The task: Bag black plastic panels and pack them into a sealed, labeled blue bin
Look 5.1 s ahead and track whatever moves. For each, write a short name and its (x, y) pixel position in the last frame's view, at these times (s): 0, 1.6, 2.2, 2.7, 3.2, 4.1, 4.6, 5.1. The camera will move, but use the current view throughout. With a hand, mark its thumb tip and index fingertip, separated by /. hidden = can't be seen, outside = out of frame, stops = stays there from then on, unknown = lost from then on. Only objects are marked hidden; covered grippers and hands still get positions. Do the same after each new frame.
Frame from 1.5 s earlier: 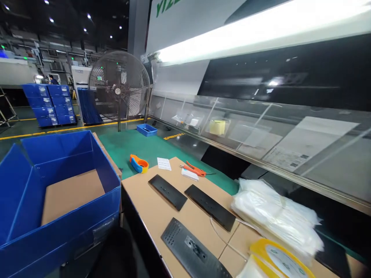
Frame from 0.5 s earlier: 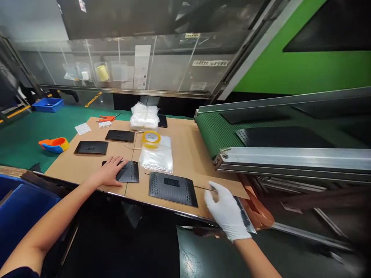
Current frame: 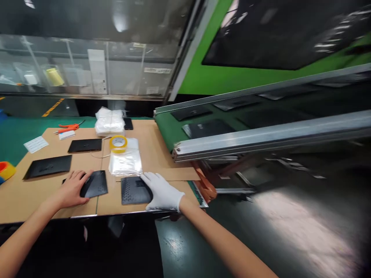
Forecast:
black vented plastic panel: (138, 190) (138, 190) (150, 202) (162, 214) (178, 240) (133, 186) (136, 175) (135, 172)
left hand: (87, 196)/(92, 171) (79, 201)/(84, 176) (99, 179)/(100, 157) (121, 167)/(123, 162) (117, 167)/(123, 165) (123, 156)/(119, 160) (124, 154)/(122, 157) (111, 162)/(122, 157)

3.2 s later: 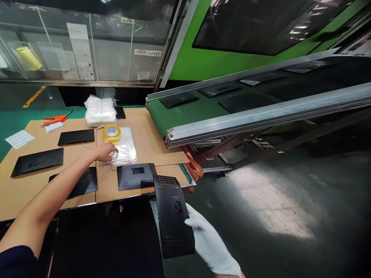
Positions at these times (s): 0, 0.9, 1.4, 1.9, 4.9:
black vented plastic panel: (173, 215) (127, 173) (130, 162) (129, 160) (138, 174)
clear plastic bag: (123, 148) (121, 146) (119, 147) (120, 148) (144, 173)
left hand: (112, 157)/(117, 154) (117, 146)/(113, 150) (118, 144)/(116, 147) (105, 153)/(116, 147) (118, 137)/(128, 140)
right hand: (185, 221)/(170, 199) (137, 167)/(131, 166) (137, 159)/(135, 158) (135, 156)/(132, 155) (154, 154)/(153, 152)

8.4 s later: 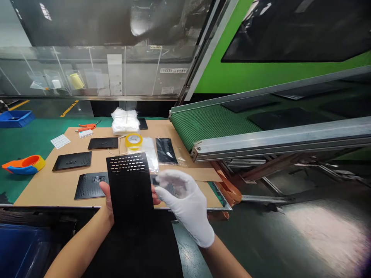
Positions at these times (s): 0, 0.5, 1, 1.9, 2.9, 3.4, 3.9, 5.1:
black vented plastic panel: (131, 193) (136, 199) (132, 200) (134, 198) (134, 200) (136, 204) (135, 203) hidden
left hand: (101, 183)/(148, 178) (110, 183)/(150, 177) (111, 184)/(151, 181) (114, 184)/(160, 183) (114, 187)/(153, 184) (117, 190)/(153, 184) (116, 191)/(155, 184) (140, 164)/(140, 161)
right hand: (155, 187)/(161, 174) (156, 176)/(168, 162) (160, 179)/(167, 169) (161, 181)/(171, 165) (163, 187)/(180, 169) (166, 189)/(179, 177) (164, 189)/(174, 177) unknown

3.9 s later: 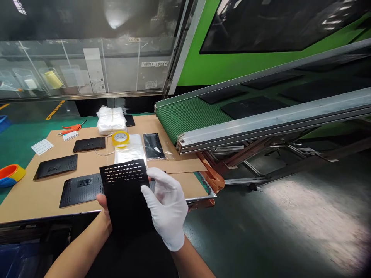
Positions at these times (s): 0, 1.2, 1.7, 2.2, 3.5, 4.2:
black vented plastic panel: (128, 201) hidden (152, 180) (136, 177) (136, 164) (127, 130)
clear plastic bag: hidden (132, 155) (130, 155) (131, 154) (130, 155) (128, 141)
left hand: (98, 194)/(139, 181) (128, 162)/(129, 159) (128, 157)/(129, 160) (128, 156)/(129, 159) (119, 158)/(127, 153) (119, 137)/(120, 140)

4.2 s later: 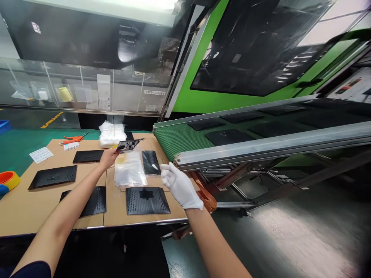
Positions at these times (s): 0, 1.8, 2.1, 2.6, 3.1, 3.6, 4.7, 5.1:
black vented plastic panel: (129, 145) (136, 176) (135, 178) (131, 179) (114, 191) (150, 160) stops
black vented plastic panel: (147, 200) (147, 200) (147, 200) (147, 200) (147, 200) (147, 200) (146, 199) (202, 199)
clear plastic bag: (129, 156) (140, 176) (139, 178) (137, 179) (116, 200) (150, 160) (151, 163) (151, 163)
right hand: (167, 162)/(163, 167) (156, 156)/(152, 157) (159, 157)/(151, 155) (157, 160)/(149, 159) (120, 181)/(120, 190) (153, 154)/(156, 159) (153, 202)/(155, 200) (198, 203)/(173, 206)

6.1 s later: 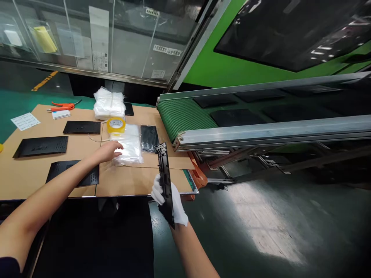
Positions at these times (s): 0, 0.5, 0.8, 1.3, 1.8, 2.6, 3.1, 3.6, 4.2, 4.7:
black vented plastic panel: (166, 185) (166, 181) (164, 181) (143, 192) (145, 184) (143, 179) (138, 174) (140, 147) (139, 89) (148, 125)
clear plastic bag: (128, 147) (128, 147) (126, 145) (126, 147) (126, 147) (125, 146) (125, 144) (129, 150) (133, 130) (132, 171)
left hand: (123, 155)/(123, 153) (127, 168)/(127, 162) (126, 162)/(125, 166) (129, 158)/(124, 158) (128, 159)/(125, 158) (128, 156)/(126, 158) (111, 158)/(123, 153) (120, 141)/(125, 139) (122, 117)/(120, 125) (121, 136)/(121, 148)
right hand: (159, 174)/(157, 180) (164, 171)/(163, 181) (164, 169)/(161, 180) (147, 174)/(154, 185) (149, 169)/(155, 178) (147, 166)/(152, 176) (143, 162)/(146, 171) unknown

